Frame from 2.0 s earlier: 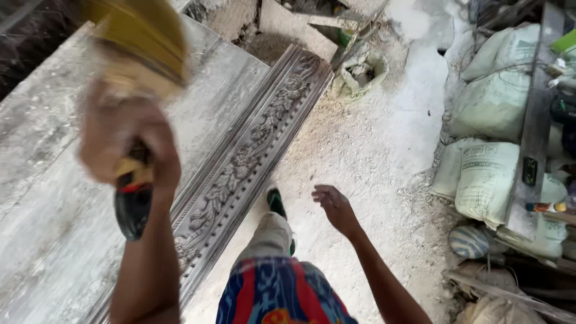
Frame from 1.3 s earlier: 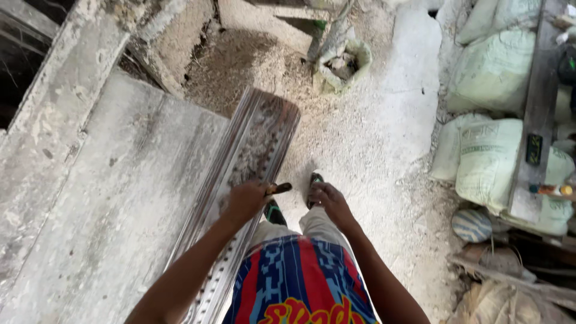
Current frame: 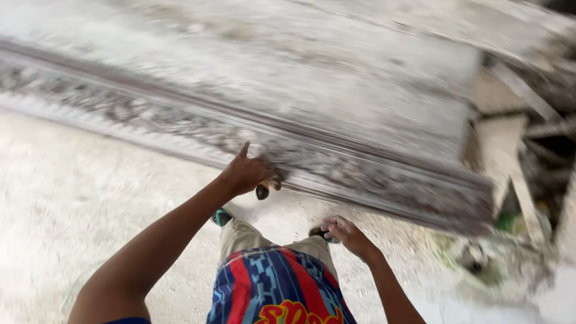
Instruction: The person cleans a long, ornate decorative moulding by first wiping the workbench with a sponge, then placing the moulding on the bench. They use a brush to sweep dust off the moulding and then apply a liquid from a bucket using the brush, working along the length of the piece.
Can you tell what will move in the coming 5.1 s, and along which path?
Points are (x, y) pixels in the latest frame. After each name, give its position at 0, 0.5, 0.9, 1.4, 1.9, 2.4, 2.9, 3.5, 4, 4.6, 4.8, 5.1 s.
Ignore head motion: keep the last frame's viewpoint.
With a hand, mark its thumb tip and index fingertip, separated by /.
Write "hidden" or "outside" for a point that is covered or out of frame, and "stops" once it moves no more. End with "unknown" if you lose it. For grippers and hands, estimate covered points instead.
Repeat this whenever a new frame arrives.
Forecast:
paintbrush with yellow bristles and black handle: (267, 184) (118, 130) (19, 107) outside outside outside outside (157, 83) (301, 140) (435, 180) (459, 186) (473, 222)
left hand: (262, 177)/(272, 175) (107, 127)/(124, 124) (3, 102)/(23, 100) outside outside outside outside (156, 94)/(158, 89) (303, 147)/(303, 139) (439, 188)/(433, 178) (465, 191)/(460, 181) (484, 221)/(462, 220)
right hand: (330, 225)/(325, 222) (164, 169)/(168, 165) (62, 110)/(70, 113) (16, 76)/(32, 83) outside outside (4, 163)/(25, 165) (146, 211)/(158, 202) (278, 245)/(283, 238) (402, 256)/(399, 248) (418, 264)/(414, 256) (430, 273)/(425, 264)

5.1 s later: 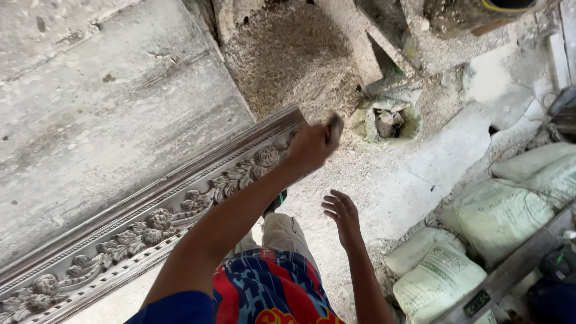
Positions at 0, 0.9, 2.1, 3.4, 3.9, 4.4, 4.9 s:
paintbrush with yellow bristles and black handle: (330, 132) (138, 207) outside outside outside outside outside
left hand: (335, 125)/(323, 135) (145, 206)/(131, 199) outside outside outside outside outside
right hand: (336, 200)/(331, 191) (225, 160)/(226, 154) outside outside outside outside outside

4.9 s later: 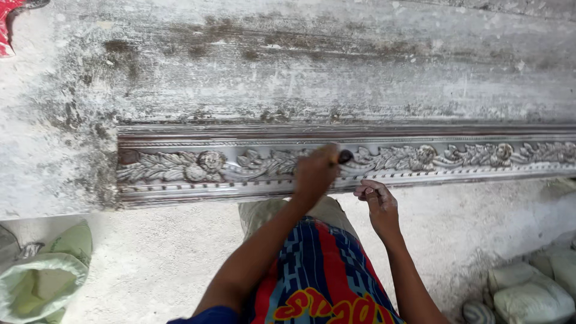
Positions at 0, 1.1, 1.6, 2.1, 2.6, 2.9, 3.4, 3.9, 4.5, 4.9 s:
paintbrush with yellow bristles and black handle: (333, 157) (393, 137) (327, 162) (417, 142) (424, 157) (457, 146) (486, 145) (515, 157) (518, 143) (490, 158)
left hand: (334, 167)/(331, 156) (395, 146)/(387, 133) (346, 165)/(328, 158) (407, 151)/(406, 136) (422, 162)/(418, 148) (461, 152)/(453, 143) (493, 151)/(478, 145) (517, 164)/(509, 159) (518, 143)/(510, 145) (496, 161)/(494, 154)
right hand: (369, 188)/(362, 182) (454, 161)/(442, 157) (474, 193)/(465, 186) (490, 170)/(478, 165) (510, 166)/(498, 162) (527, 172)/(516, 167) (535, 183)/(525, 176) (550, 173)/(537, 168) outside outside

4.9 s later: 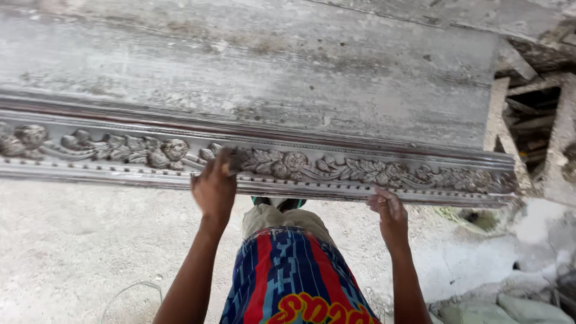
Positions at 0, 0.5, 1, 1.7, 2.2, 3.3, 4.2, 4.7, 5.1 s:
paintbrush with yellow bristles and black handle: (229, 164) (309, 175) (301, 166) (338, 164) (380, 161) (421, 177) (431, 167) (443, 163) (471, 170)
left hand: (239, 168)/(238, 160) (317, 175)/(313, 157) (295, 170)/(295, 152) (339, 157)/(333, 162) (390, 160)/(384, 161) (425, 181)/(414, 178) (438, 163)/(425, 155) (457, 174)/(443, 176) (476, 174)/(465, 171)
right hand: (381, 197)/(375, 190) (380, 213)/(374, 206) (411, 217)/(404, 210) (462, 188)/(451, 183) (453, 196)/(442, 190) (459, 207)/(451, 200) (512, 206)/(501, 203) (502, 201)/(489, 196) (512, 189)/(503, 184)

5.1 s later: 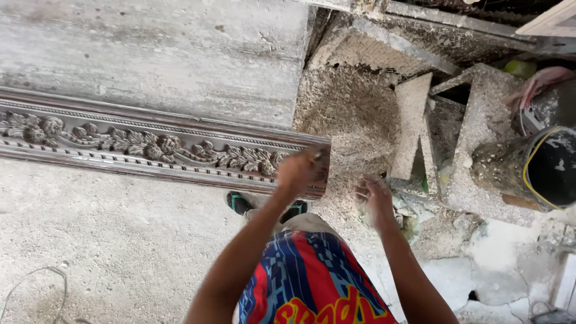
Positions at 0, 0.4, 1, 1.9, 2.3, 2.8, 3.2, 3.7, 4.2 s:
paintbrush with yellow bristles and black handle: (314, 158) (353, 163) (249, 192) outside outside outside outside outside outside
left hand: (316, 162)/(311, 160) (362, 171)/(362, 163) (252, 192)/(257, 172) (20, 138)/outside outside outside outside outside outside
right hand: (369, 183)/(362, 178) (376, 193)/(370, 187) (360, 171)/(357, 165) (83, 138)/(91, 138) outside outside outside outside outside

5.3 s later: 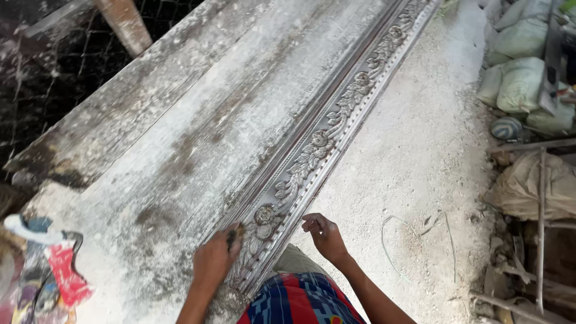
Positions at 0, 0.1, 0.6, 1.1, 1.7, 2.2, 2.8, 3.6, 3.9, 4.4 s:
paintbrush with yellow bristles and black handle: (234, 236) (218, 242) (50, 262) outside outside stops
small rectangular plastic scoop: hidden hidden outside outside outside outside outside outside outside (114, 265)
left hand: (238, 240)/(236, 227) (222, 249)/(216, 245) (59, 262)/(47, 256) outside (216, 313)/(199, 294) outside outside outside outside outside
right hand: (311, 225)/(305, 218) (305, 224)/(299, 217) (234, 214)/(229, 215) (217, 226)/(214, 226) (166, 301)/outside outside outside outside/(121, 313) outside/(97, 287) (123, 266)/(118, 227)

